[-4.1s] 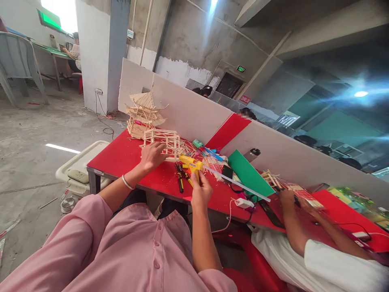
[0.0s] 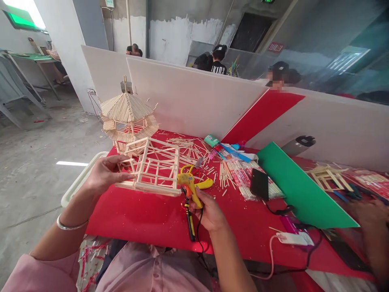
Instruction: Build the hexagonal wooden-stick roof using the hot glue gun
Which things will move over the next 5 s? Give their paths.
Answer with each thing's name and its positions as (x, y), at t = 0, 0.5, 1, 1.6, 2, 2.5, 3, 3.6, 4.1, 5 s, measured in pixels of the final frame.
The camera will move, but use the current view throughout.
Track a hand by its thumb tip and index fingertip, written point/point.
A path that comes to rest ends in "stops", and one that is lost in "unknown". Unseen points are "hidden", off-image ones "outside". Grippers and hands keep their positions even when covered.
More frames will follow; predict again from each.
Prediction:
yellow hot glue gun: (188, 182) (197, 174) (208, 171) (225, 171) (209, 164) (211, 161) (205, 160) (218, 162) (214, 163) (225, 145)
hexagonal wooden-stick frame: (152, 166) (163, 161) (178, 156) (177, 141) (175, 141) (169, 138) (172, 139) (171, 139) (171, 138) (170, 142)
left hand: (134, 177)/(132, 165) (141, 170)/(139, 158) (154, 158)/(152, 150) (165, 152)/(160, 142) (168, 151)/(163, 142) (168, 149)/(162, 141) (170, 150)/(164, 141) (161, 149)/(156, 139) (162, 149)/(157, 139) (150, 150)/(146, 137)
right hand: (196, 188)/(190, 191) (204, 182)/(197, 183) (216, 182)/(207, 181) (228, 185)/(220, 183) (208, 179)/(211, 170) (208, 177)/(213, 169) (205, 172)/(204, 165) (218, 174)/(217, 169) (211, 175)/(214, 168) (225, 157)/(222, 153)

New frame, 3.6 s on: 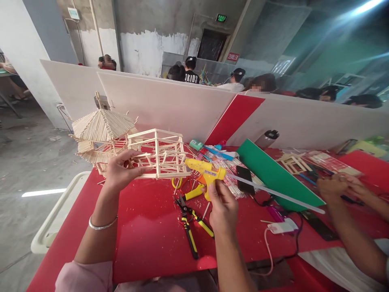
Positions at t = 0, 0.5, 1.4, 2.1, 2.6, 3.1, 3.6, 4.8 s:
yellow hot glue gun: (207, 170) (204, 172) (212, 154) (209, 154) (209, 154) (194, 159) (195, 157) (193, 204)
hexagonal wooden-stick frame: (158, 154) (158, 154) (157, 158) (156, 158) (157, 159) (156, 161) (159, 163) hidden
left hand: (149, 167)/(142, 157) (150, 167)/(143, 156) (137, 172)/(130, 156) (136, 172)/(130, 156) (141, 172)/(134, 159) (149, 173)/(145, 163) (153, 173)/(150, 164) unknown
right hand: (210, 184)/(208, 177) (204, 186)/(205, 177) (214, 167)/(210, 162) (211, 163)/(205, 163) (212, 162)/(203, 164) (195, 169)/(196, 161) (196, 170)/(199, 159) (200, 211)/(193, 210)

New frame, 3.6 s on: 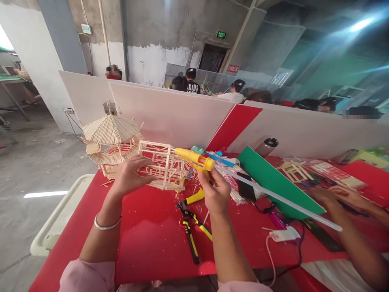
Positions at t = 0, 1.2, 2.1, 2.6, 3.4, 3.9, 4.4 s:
yellow hot glue gun: (197, 161) (195, 206) (200, 198) (203, 196) (195, 199) (179, 191) (187, 185)
hexagonal wooden-stick frame: (162, 165) hidden (145, 205) (145, 203) (142, 205) (141, 210) (142, 216)
right hand: (198, 172)/(200, 162) (201, 214)/(194, 213) (202, 208)/(199, 204) (207, 208)/(203, 205) (200, 215)/(200, 205) (186, 206)/(185, 193) (192, 197)/(191, 188)

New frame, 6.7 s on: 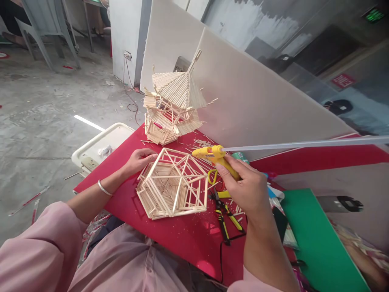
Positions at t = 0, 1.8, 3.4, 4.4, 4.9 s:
yellow hot glue gun: (213, 155) (160, 136) (181, 151) (219, 144) (206, 157)
left hand: (160, 155)/(157, 160) (153, 149)/(153, 151) (155, 150)/(152, 152) (158, 156)/(157, 158) (158, 156)/(156, 158)
right hand: (219, 165)/(219, 154) (167, 125)/(165, 124) (191, 157)/(186, 149) (224, 152)/(221, 147) (210, 156)/(208, 159)

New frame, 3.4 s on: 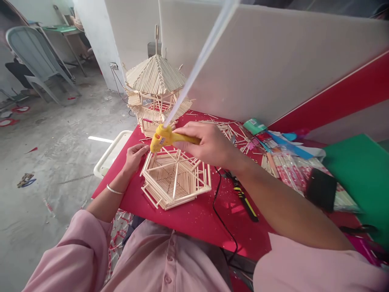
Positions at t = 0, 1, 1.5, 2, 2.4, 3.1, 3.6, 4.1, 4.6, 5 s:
yellow hot glue gun: (164, 138) (206, 118) (205, 137) (206, 142) (189, 122) (179, 132) (196, 117) (188, 125) stops
left hand: (150, 146)/(150, 149) (153, 150)/(154, 153) (154, 150)/(154, 153) (155, 152)/(155, 154) (158, 154)/(155, 154) (157, 153)/(155, 155) (157, 152)/(156, 155) (159, 157)/(155, 160) stops
right hand: (175, 141)/(170, 135) (211, 125)/(211, 120) (208, 134)/(208, 138) (207, 136)/(208, 142) (198, 122)/(200, 126) (188, 139)/(185, 129) (201, 125)/(200, 117) (193, 127)/(195, 125) (190, 124)/(194, 123) (191, 123)/(195, 124)

